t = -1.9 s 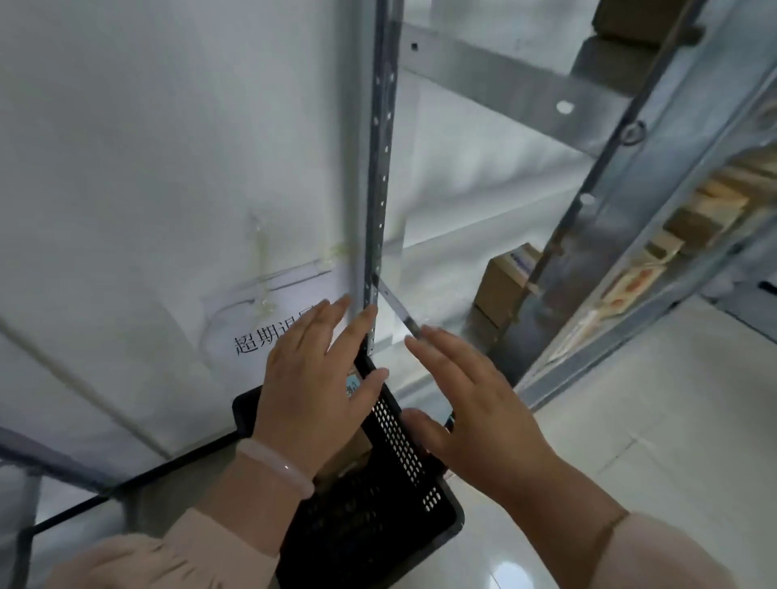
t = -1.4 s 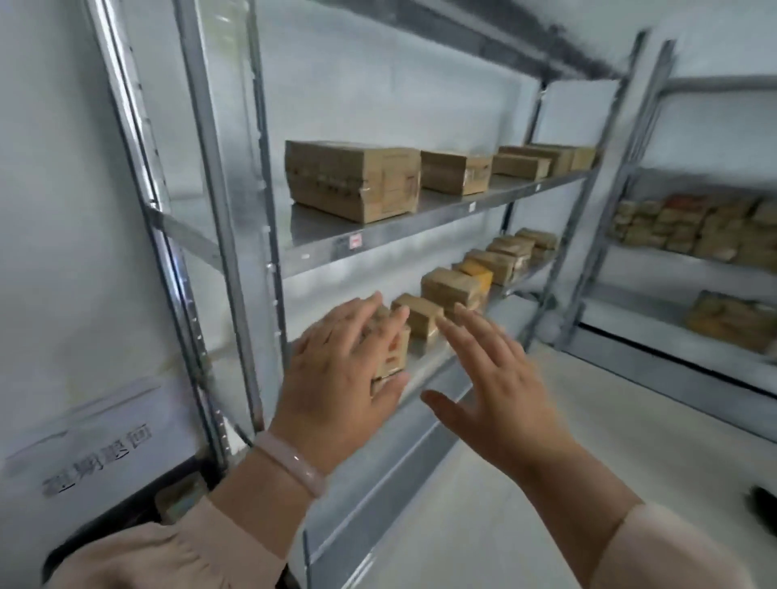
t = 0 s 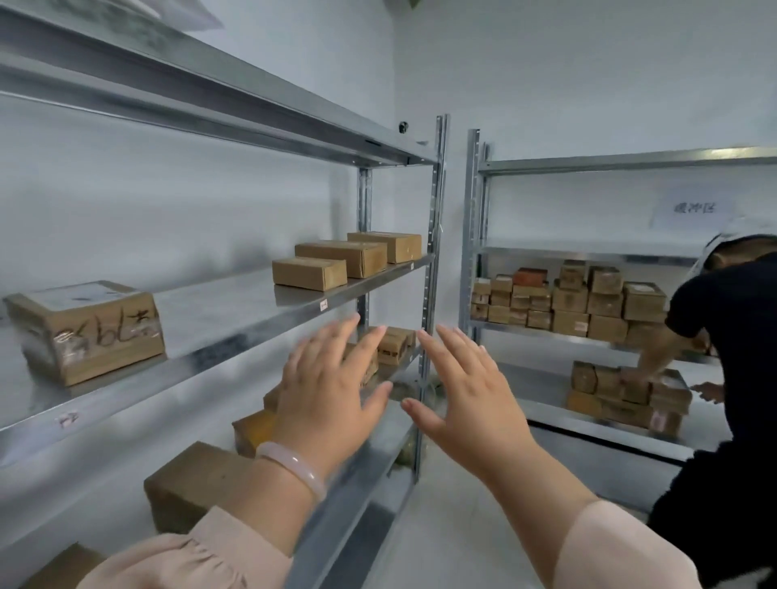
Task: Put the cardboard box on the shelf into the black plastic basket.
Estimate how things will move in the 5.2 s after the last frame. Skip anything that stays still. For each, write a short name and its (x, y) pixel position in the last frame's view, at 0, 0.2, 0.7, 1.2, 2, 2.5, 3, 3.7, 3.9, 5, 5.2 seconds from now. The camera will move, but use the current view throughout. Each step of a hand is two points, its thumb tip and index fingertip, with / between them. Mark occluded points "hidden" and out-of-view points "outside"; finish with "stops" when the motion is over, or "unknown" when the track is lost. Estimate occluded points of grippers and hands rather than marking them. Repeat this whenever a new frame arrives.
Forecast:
small flat cardboard box with white label: (308, 273) (308, 273) (308, 273) (312, 276) (290, 249) (283, 247) (278, 265) (263, 284) stops
cardboard box with blue note and red sticker: (344, 256) (344, 256) (344, 256) (344, 256) (344, 256) (344, 256) (344, 256) (344, 256) (344, 256) (346, 227) (350, 227)
left hand: (385, 383)/(374, 326) (396, 341)/(381, 297) (368, 298)/(353, 270) (331, 261)/(315, 245) (323, 246)/(305, 228) (306, 239)/(299, 243) (309, 249)/(288, 247) (310, 231)/(289, 220) (342, 229)/(333, 214) (374, 238)/(359, 214) (376, 238)/(359, 212)
right hand: (402, 398)/(419, 325) (418, 354)/(427, 296) (384, 311)/(385, 275) (341, 259)/(341, 243) (330, 256)/(330, 233) (336, 244)/(328, 229) (307, 257)/(296, 243) (313, 238)/(304, 224) (342, 225)/(337, 210) (379, 226)/(383, 217) (390, 230)/(388, 215)

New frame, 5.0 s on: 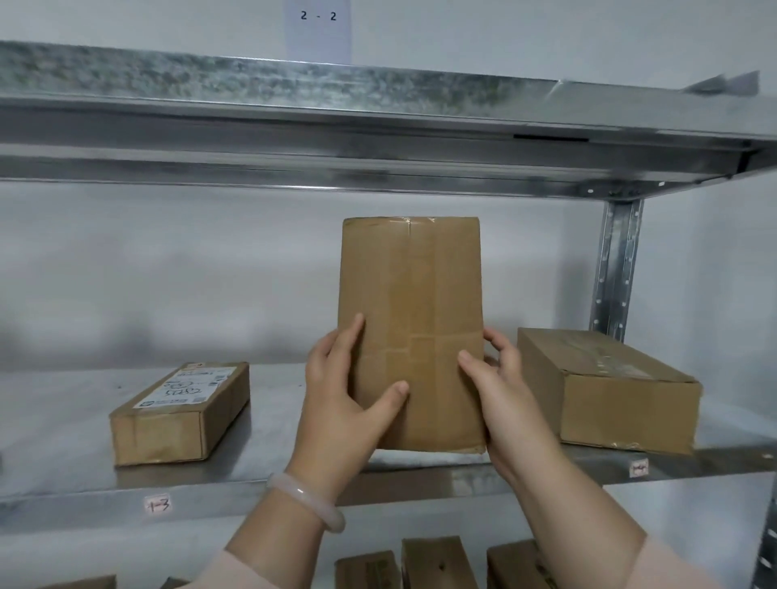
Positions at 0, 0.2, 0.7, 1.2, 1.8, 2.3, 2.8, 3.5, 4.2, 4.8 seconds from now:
cardboard box with blue note and red sticker: (412, 333) (411, 335) (412, 337) (387, 336) (267, 381) outside hidden hidden outside outside
left hand: (402, 384)/(358, 313) (407, 385)/(362, 309) (398, 364)/(380, 309) (402, 392)/(350, 296) (190, 447)/(153, 360) unknown
right hand: (454, 348)/(476, 326) (448, 373)/(485, 323) (437, 396)/(466, 324) (428, 391)/(425, 330) (308, 440)/(338, 353) outside unknown

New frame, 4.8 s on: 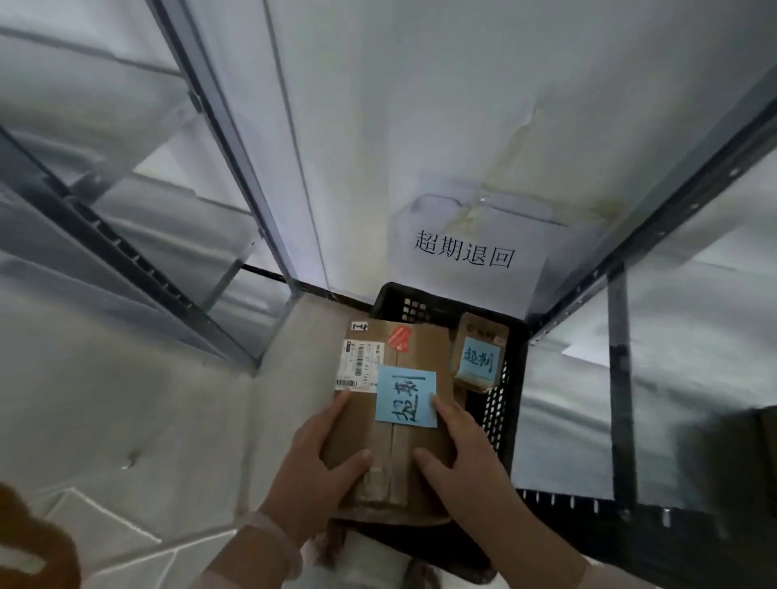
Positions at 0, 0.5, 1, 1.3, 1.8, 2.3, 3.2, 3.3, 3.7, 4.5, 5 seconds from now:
cardboard box with blue note and red sticker: (392, 419) (409, 381) (422, 366) (417, 368) (423, 373) (423, 373) hidden hidden hidden hidden hidden
left hand: (366, 455)/(348, 391) (387, 383)/(383, 340) (398, 368)/(399, 332) (412, 382)/(408, 343) (406, 359)/(408, 321) (421, 366)/(443, 288) unknown
right hand: (416, 449)/(432, 391) (433, 393)/(446, 368) (438, 390)/(450, 368) (439, 393)/(451, 370) (430, 374)/(456, 342) (443, 441)/(513, 360) unknown

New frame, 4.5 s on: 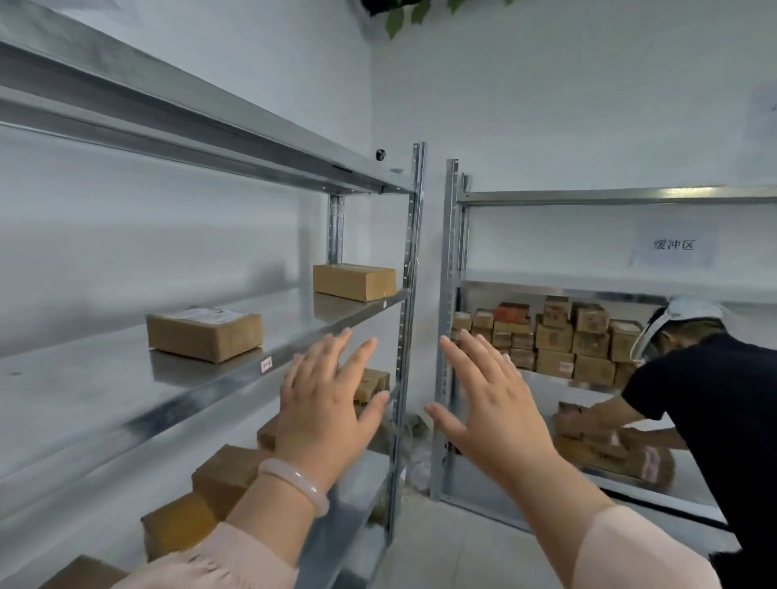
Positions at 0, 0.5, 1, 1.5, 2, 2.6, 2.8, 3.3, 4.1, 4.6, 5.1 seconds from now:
cardboard box with blue note and 7786 label: (354, 282) (354, 282) (354, 282) (356, 289) (347, 267) (347, 254) (351, 251) (342, 255) (317, 267) (321, 349) outside
left hand: (383, 391)/(367, 337) (415, 337)/(403, 304) (399, 292)/(390, 272) (371, 264)/(359, 260) (379, 266)/(363, 255) (391, 262)/(369, 256) (397, 261)/(383, 247) (386, 264)/(356, 247) (373, 272)/(360, 252) (404, 345)/(390, 327) outside
right hand: (426, 400)/(446, 331) (430, 344)/(438, 306) (408, 302)/(414, 278) (387, 259)/(387, 258) (388, 261)/(380, 257) (394, 263)/(390, 246) (400, 264)/(395, 244) (390, 267)/(384, 250) (368, 282)/(373, 254) (383, 350)/(370, 307) outside/(388, 570)

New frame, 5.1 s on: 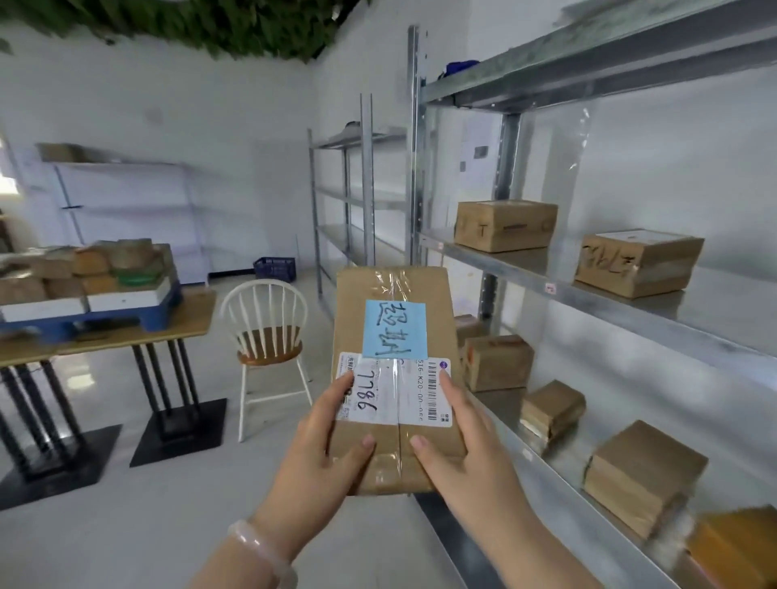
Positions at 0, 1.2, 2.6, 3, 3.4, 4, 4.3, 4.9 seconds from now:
cardboard box with blue note and 7786 label: (396, 379) (340, 314) (393, 334) (388, 346) (407, 349) (414, 355) (407, 353) (407, 353)
left hand: (368, 439)/(355, 376) (325, 326)/(323, 300) (376, 327)/(386, 319) (370, 337)/(383, 331) (390, 339)/(400, 333) (399, 346)/(409, 342) (396, 322)/(409, 314) (364, 296)/(381, 289)
right hand: (413, 443)/(443, 373) (340, 320)/(352, 298) (380, 325)/(397, 320) (378, 335)/(394, 332) (387, 340)/(402, 335) (395, 337)/(409, 333) (393, 321)/(409, 317) (359, 303)/(377, 294)

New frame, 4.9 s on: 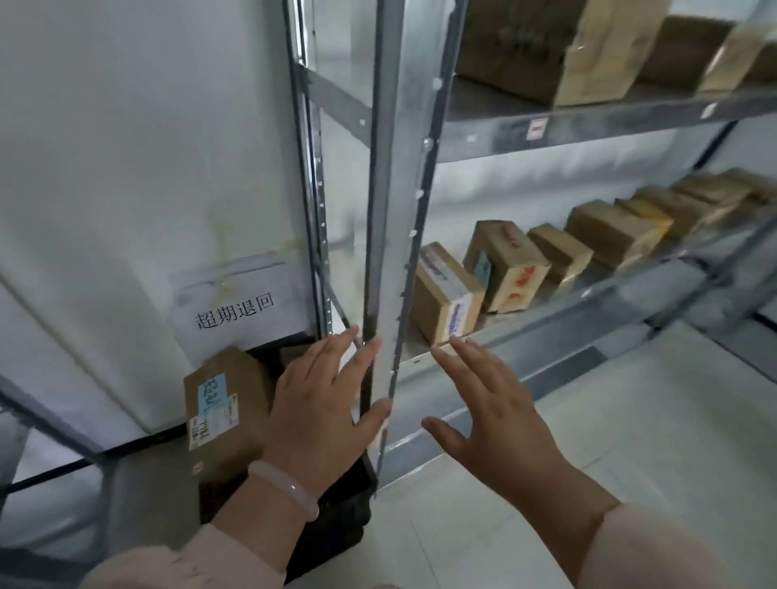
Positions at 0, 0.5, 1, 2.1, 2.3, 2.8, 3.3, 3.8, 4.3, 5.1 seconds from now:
small cardboard box with white and purple tape: (444, 293) (444, 293) (444, 286) (452, 264) (458, 271) (453, 285) (459, 274) stops
cardboard box with red lettering and blue note: (506, 265) (506, 265) (506, 265) (506, 265) (506, 265) (506, 265) (508, 258) (519, 260) (522, 253) (552, 250)
left hand: (387, 399)/(374, 340) (580, 394)/(554, 335) (507, 291)/(474, 264) (454, 272)/(452, 248) (472, 260)/(458, 262) (449, 286)/(454, 262) (521, 246)/(501, 224) (528, 255)/(512, 245) (546, 244)/(509, 231) (592, 266)/(576, 227)
right hand: (421, 421)/(435, 347) (623, 423)/(654, 341) (543, 316)/(551, 262) (503, 246)/(488, 229) (496, 260)/(482, 240) (482, 290)/(462, 270) (517, 250)/(517, 222) (541, 248)/(536, 228) (583, 230)/(562, 223) (622, 248)/(644, 204)

